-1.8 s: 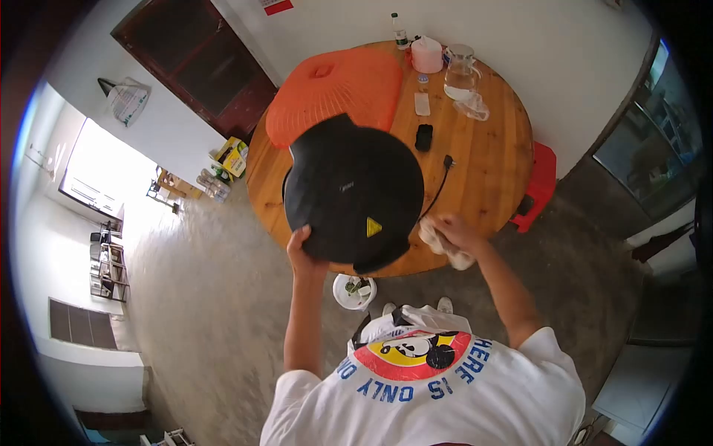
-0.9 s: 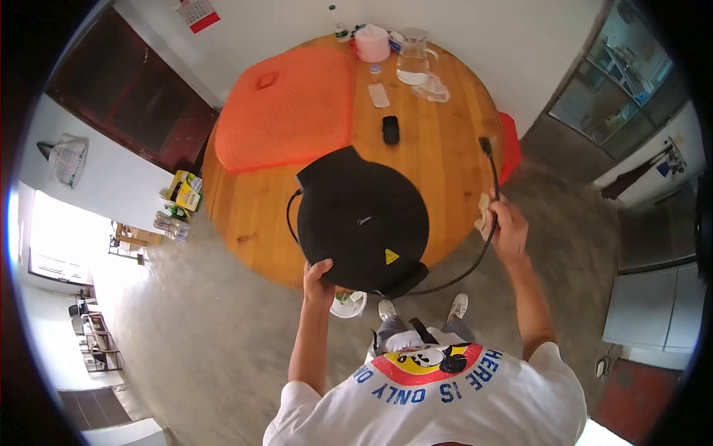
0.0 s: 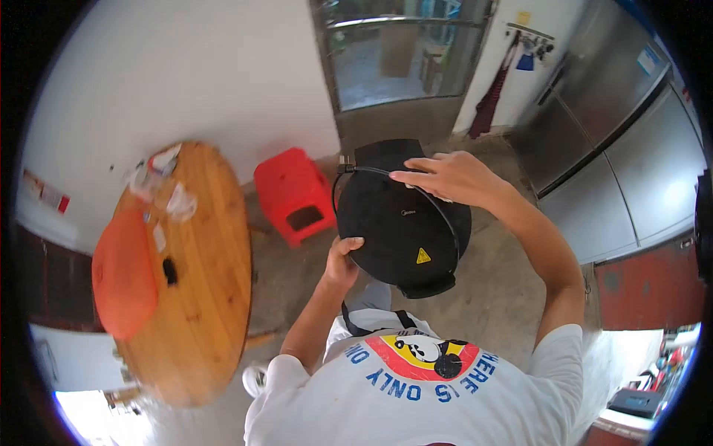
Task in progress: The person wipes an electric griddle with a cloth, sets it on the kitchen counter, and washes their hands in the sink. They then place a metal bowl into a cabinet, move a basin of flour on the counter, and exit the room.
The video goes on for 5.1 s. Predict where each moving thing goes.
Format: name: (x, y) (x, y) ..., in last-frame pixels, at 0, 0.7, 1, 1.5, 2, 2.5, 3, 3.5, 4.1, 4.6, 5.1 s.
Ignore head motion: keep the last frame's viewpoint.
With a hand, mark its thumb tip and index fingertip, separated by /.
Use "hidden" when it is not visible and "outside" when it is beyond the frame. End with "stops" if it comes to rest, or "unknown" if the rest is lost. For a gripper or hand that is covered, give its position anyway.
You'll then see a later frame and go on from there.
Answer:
black round electric griddle: (403, 219) (504, 90) (517, 74) (529, 65) (554, 82) (518, 62) (454, 30) (396, 15) outside outside outside
beige cleaning cloth: (440, 211) (568, 125) (543, 50) (504, 25) (556, 55) (533, 39) (480, 36) (426, 4) outside hidden hidden
metal-framed glass door: (401, 69) (401, 69) (401, 69) (407, 20) (402, 22) (306, 90) (306, 90) (306, 90) (306, 90) (306, 90) hidden
left hand: (358, 244)/(368, 222) (479, 87)/(482, 90) (500, 72)/(500, 75) (518, 65)/(518, 69) (542, 82)/(540, 84) (522, 71)/(515, 71) (459, 38)/(451, 40) (398, 15)/(392, 19) (355, 1)/(350, 5) outside/(337, 0) outside
right hand: (430, 187)/(400, 176) (569, 110)/(567, 111) (535, 37)/(531, 31) (497, 11)/(496, 10) (543, 46)/(534, 34) (526, 27)/(524, 21) (471, 28)/(467, 29) (403, 12)/(399, 14) outside outside outside

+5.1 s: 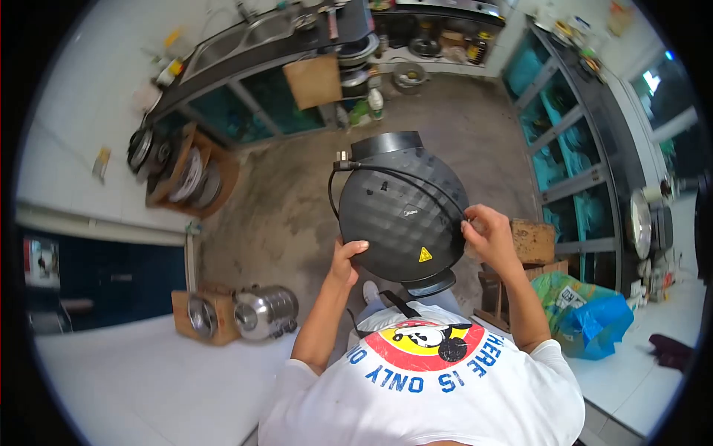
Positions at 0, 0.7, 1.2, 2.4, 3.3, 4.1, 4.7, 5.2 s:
black round electric griddle: (403, 215) (551, 107) (594, 89) (613, 117) stops
beige cleaning cloth: hidden (586, 135) (613, 111) (621, 130) (624, 140) (619, 141) (581, 71) (613, 87)
left hand: (364, 246)/(368, 223) (525, 98)/(526, 99) (579, 71)/(580, 77) (612, 100)/(611, 107) (613, 100)/(607, 101) (587, 88)/(585, 88) (559, 60)/(558, 62) (557, 58)/(557, 60)
right hand: (466, 224)/(471, 214) (584, 128)/(585, 128) (614, 106)/(615, 109) (624, 129)/(625, 131) (629, 139)/(630, 142) (616, 143)/(621, 140) (578, 74)/(581, 70) (613, 90)/(615, 87)

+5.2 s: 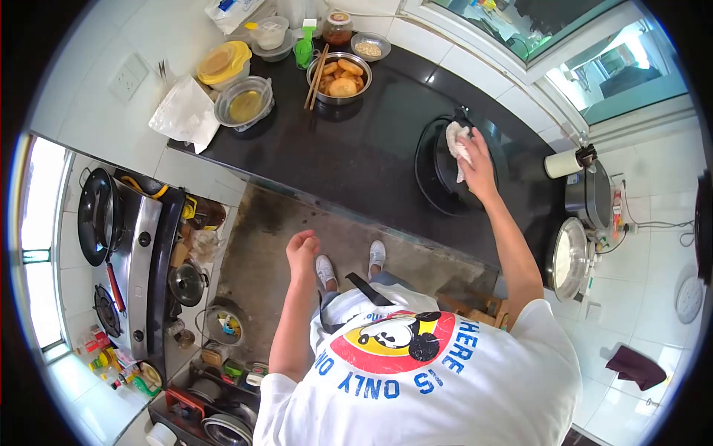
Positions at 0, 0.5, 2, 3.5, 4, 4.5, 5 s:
black round electric griddle: (459, 165) (459, 165) (469, 156) stops
beige cleaning cloth: (458, 144) (449, 176) (500, 133) (495, 192) (491, 187) (491, 188) (547, 162)
left hand: (311, 239)/(313, 232) (372, 223)/(372, 213) (468, 199)/(473, 192) (454, 188)/(456, 181) (486, 130)/(487, 129) (473, 124)/(477, 125) (540, 130)/(546, 133)
right hand: (462, 158)/(463, 140) (465, 190)/(454, 182) (502, 139)/(505, 128) (499, 194)/(505, 187) (486, 191)/(499, 178) (489, 193)/(499, 180) (553, 160)/(568, 142)

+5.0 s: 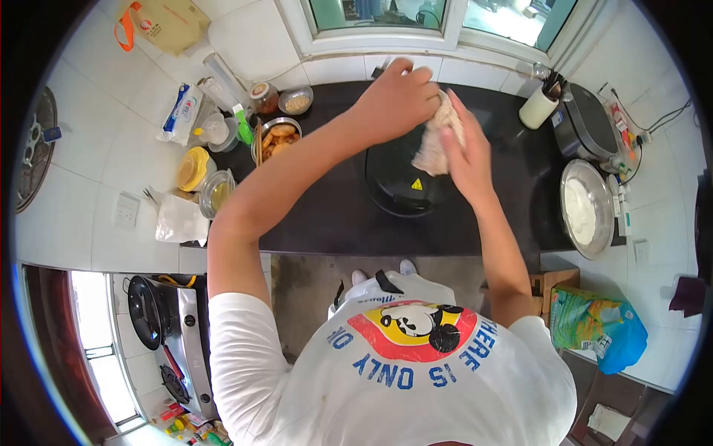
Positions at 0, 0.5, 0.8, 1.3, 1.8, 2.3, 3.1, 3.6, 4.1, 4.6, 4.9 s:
beige cleaning cloth: (438, 138) (425, 177) (344, 186) (305, 176) (337, 153) (250, 230) (350, 148) (425, 130) (519, 252) (519, 247) (513, 238)
left hand: (417, 108)/(424, 106) (380, 79)/(378, 73) (241, 104)/(249, 92) (139, 263)/(137, 253) (141, 284)/(140, 274) (165, 272)/(162, 265) (129, 282)/(126, 274) (217, 210)/(230, 207) (526, 140)/(533, 144) (465, 138)/(476, 126) (373, 217)/(377, 200)
right hand: (445, 131)/(452, 99) (426, 171)/(434, 155) (347, 186)/(348, 173) (313, 178)/(304, 173) (343, 150)/(331, 151) (250, 219)/(235, 212) (352, 152)/(346, 146) (441, 119)/(436, 110) (542, 250)/(534, 240) (539, 241)/(527, 229) (523, 226)/(511, 218)

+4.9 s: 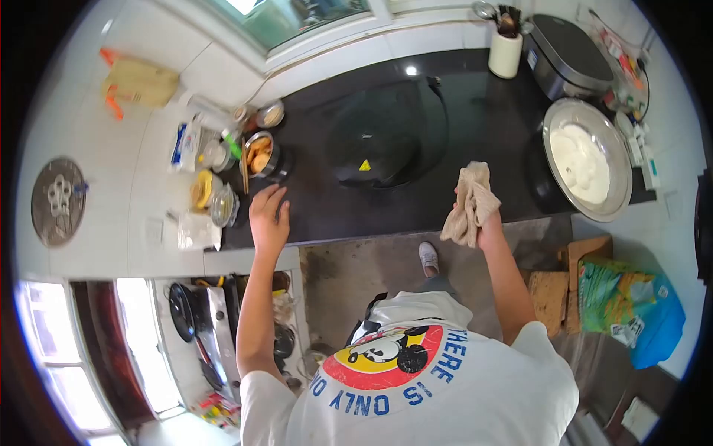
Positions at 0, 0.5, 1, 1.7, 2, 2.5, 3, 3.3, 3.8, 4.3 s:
beige cleaning cloth: (470, 204) (437, 196) (347, 229) (355, 254) (318, 217) (333, 189) (337, 188) (306, 213) (328, 367) outside
left hand: (284, 205)/(284, 190) (339, 402)/(334, 398) (393, 400)/(390, 396) (385, 396)/(382, 393) (371, 396)/(368, 393) (353, 384)/(350, 380) (336, 384)/(332, 381) (325, 382)/(321, 379) outside/(322, 439) outside
right hand: (479, 187)/(465, 181) (433, 209)/(431, 190) (361, 238)/(349, 227) (371, 259)/(355, 253) (339, 217)/(316, 216) (339, 192)/(337, 189) (343, 188)/(337, 186) (306, 210)/(309, 205) (311, 359)/(313, 361) outside

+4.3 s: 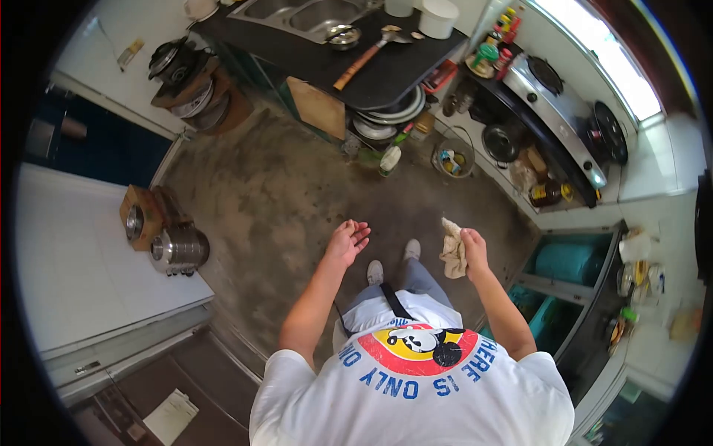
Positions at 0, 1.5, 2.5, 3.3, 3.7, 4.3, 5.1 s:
beige cleaning cloth: (452, 249) (394, 171) (274, 140) (255, 8) outside (278, 19) outside
left hand: (353, 220)/(356, 226) (370, 164)/(380, 162) (248, 167)/(261, 154) (188, 43)/(196, 39) (218, 6)/(229, 2) unknown
right hand: (463, 230)/(457, 233) (383, 162)/(388, 164) (276, 133)/(277, 131) outside outside (286, 15)/(286, 18) outside

